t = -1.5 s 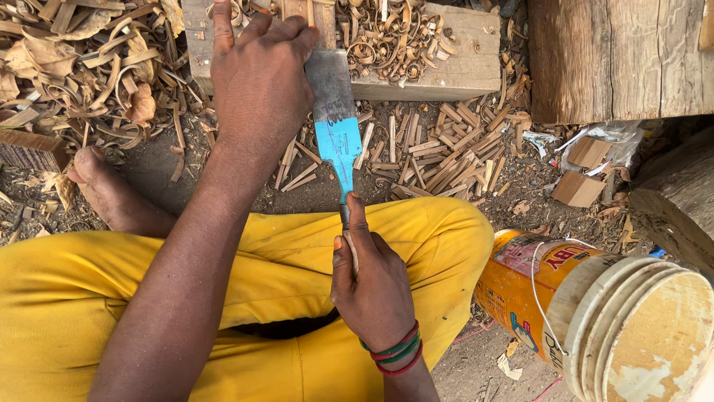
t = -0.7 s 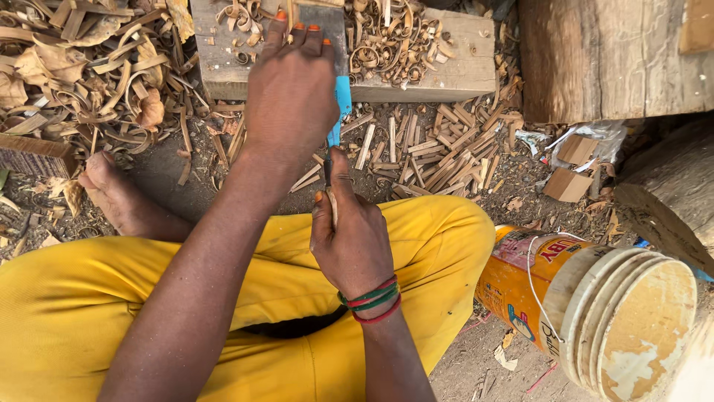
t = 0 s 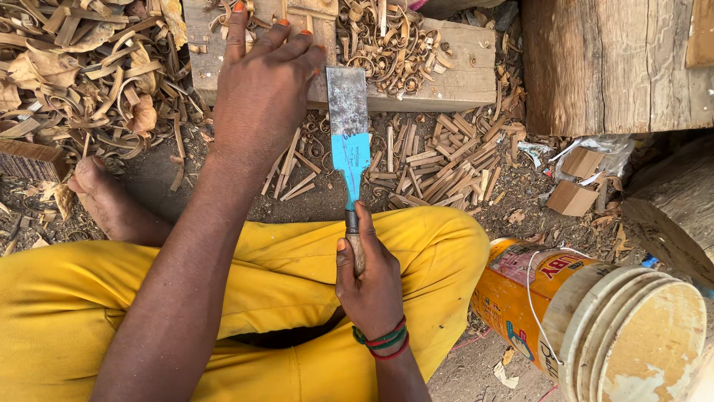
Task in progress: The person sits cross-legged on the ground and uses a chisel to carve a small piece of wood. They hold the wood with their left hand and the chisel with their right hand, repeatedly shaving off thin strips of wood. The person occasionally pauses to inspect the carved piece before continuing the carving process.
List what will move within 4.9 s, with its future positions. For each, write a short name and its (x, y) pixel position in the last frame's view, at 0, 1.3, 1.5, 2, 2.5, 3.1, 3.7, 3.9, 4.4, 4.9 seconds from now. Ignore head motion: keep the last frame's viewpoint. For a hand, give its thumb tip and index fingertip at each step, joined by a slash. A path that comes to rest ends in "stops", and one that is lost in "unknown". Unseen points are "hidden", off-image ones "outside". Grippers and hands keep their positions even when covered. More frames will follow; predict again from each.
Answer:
wide blue chisel with wooden handle: (351, 166) (352, 166) (351, 170) (340, 166) (338, 166) (340, 161) (330, 119) (350, 131) (344, 174) (342, 167)
left hand: (311, 70)/(318, 62) (310, 70)/(319, 55) (295, 71)/(317, 50) (289, 73)/(316, 47) (289, 75)/(314, 49) (317, 115)/(319, 92) (304, 86)/(326, 55) (277, 71)/(305, 45) (296, 81)/(318, 54) (290, 83)/(319, 54)
right hand: (342, 243)/(358, 205) (341, 249)/(362, 206) (342, 252)/(362, 207) (336, 253)/(353, 208) (337, 254)/(352, 207) (329, 248)/(346, 194) (308, 208)/(330, 153) (334, 216)/(353, 172) (340, 260)/(357, 215) (339, 255)/(357, 204)

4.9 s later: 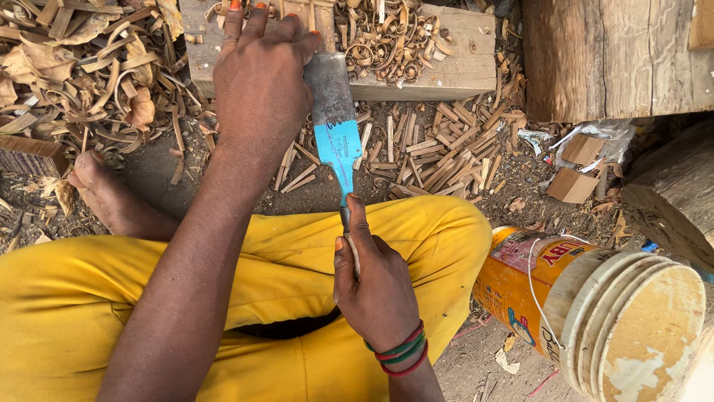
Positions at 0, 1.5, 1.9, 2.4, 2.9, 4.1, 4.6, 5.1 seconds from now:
wide blue chisel with wooden handle: (340, 156) (344, 164) (348, 162) (346, 163) (343, 159) (329, 105) (346, 170) (334, 161)
small thin wooden strip: (312, 21) (306, 24) (308, 17) (310, 21) (307, 21) hidden (298, 28) (309, 24)
left hand: (285, 72)/(315, 41) (297, 82)/(311, 50) (299, 67)/(314, 40) (305, 57)/(316, 39) (298, 78)/(308, 47) (306, 74)/(320, 51) (278, 68)/(307, 37) (278, 66)/(307, 45)
right hand: (340, 245)/(356, 193) (340, 245)/(356, 201) (348, 242)/(361, 198) (345, 244)/(359, 201) (343, 243)/(357, 198) (302, 200)/(322, 144) (341, 251)/(359, 207) (333, 245)/(345, 200)

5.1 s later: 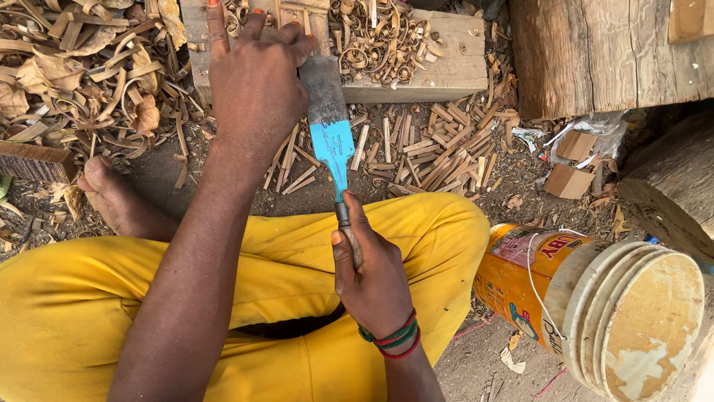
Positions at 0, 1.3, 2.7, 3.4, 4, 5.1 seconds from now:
wide blue chisel with wooden handle: (335, 154) (322, 108) (339, 157) (330, 126) (389, 168) (465, 159)
left hand: (279, 68)/(306, 47) (280, 74)/(310, 40) (288, 71)/(306, 44) (307, 83)/(308, 69) (295, 84)/(315, 64) (242, 108)/(235, 98)
right hand: (336, 235)/(346, 192) (317, 192)/(332, 138) (339, 239)/(353, 194) (322, 216)/(338, 164) (376, 239)/(394, 199) (451, 233)/(461, 196)

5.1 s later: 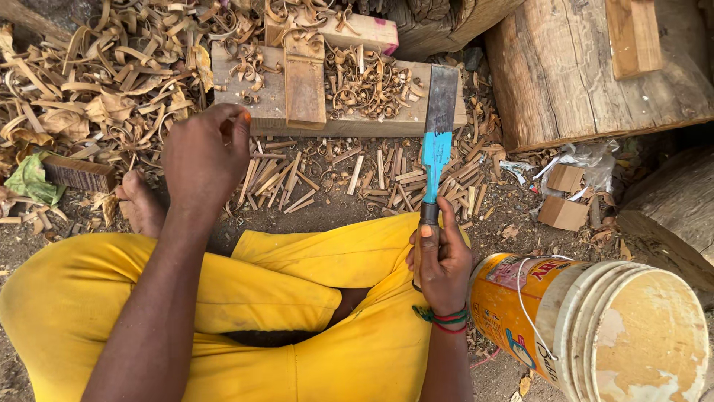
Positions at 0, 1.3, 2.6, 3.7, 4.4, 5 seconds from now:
wide blue chisel with wooden handle: (435, 163) (436, 155) (536, 193) (526, 195) stops
small thin wooden strip: hidden hidden hidden (292, 81) (294, 101) (303, 102)
left hand: (245, 123)/(241, 117) (329, 150)/(333, 150) (406, 170)/(425, 159) (290, 112)/(295, 96) (270, 85)/(284, 75) (299, 101)/(287, 58)
right hand: (425, 228)/(437, 199) (422, 219)/(438, 191) (483, 238)/(505, 214) (476, 240)/(504, 214) stops

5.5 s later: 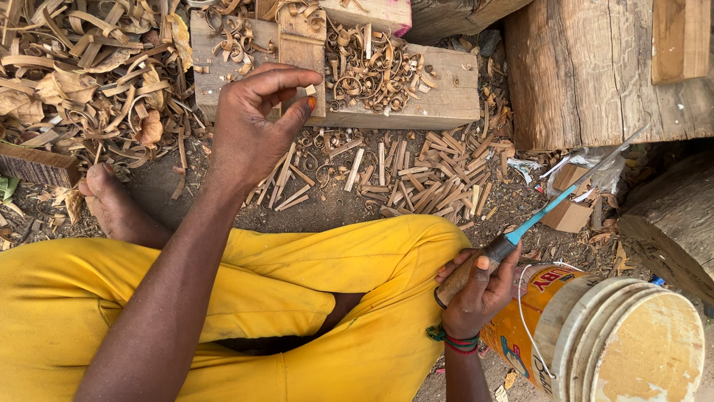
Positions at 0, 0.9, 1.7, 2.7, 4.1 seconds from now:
wide blue chisel with wooden handle: (540, 216) (538, 218) (540, 212) (501, 182) (340, 184)
small thin wooden strip: (311, 92) (302, 79) (302, 57) stops
left hand: (312, 107)/(319, 83) (298, 83)/(294, 34) (289, 95)/(307, 85) (294, 98)/(306, 86) (281, 104)/(304, 75)
right hand: (485, 259)/(515, 231) (485, 261)/(515, 233) (484, 255)/(511, 229) (450, 239)/(488, 218) (333, 256)/(353, 218)

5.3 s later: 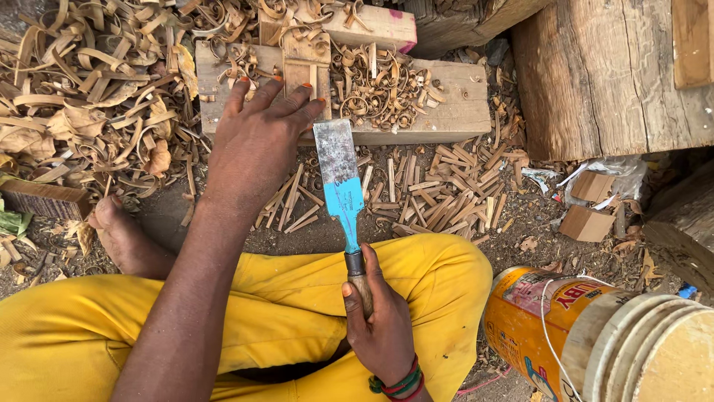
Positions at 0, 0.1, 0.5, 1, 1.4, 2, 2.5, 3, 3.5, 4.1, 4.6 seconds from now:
wide blue chisel with wooden handle: (346, 210) (346, 211) (347, 211) (347, 213) (352, 207) (349, 209) (348, 208) (346, 211) (339, 221) (323, 217) (325, 215)
small thin wooden strip: (314, 85) (313, 87) (309, 85) (305, 86) (308, 82) (311, 87) (310, 85) (308, 85) (304, 99) (309, 86) (309, 87)
left hand: (293, 136)/(317, 106) (288, 132)/(316, 108) (288, 125)/(313, 103) (293, 124)/(311, 112) (290, 129)/(312, 106) (306, 125)/(312, 109) (299, 124)/(315, 110) (288, 125)/(312, 107) (283, 144)/(306, 113) (285, 130)/(311, 111) (285, 128)/(310, 113)
right hand: (348, 287)/(365, 247) (349, 289)/(366, 249) (350, 288)/(366, 248) (350, 287)/(366, 248) (353, 281)/(368, 242) (351, 281)/(366, 244) (351, 283)/(367, 246) (345, 290)/(364, 252) (342, 296)/(356, 253) (323, 300)/(339, 259) (327, 299)/(342, 256)

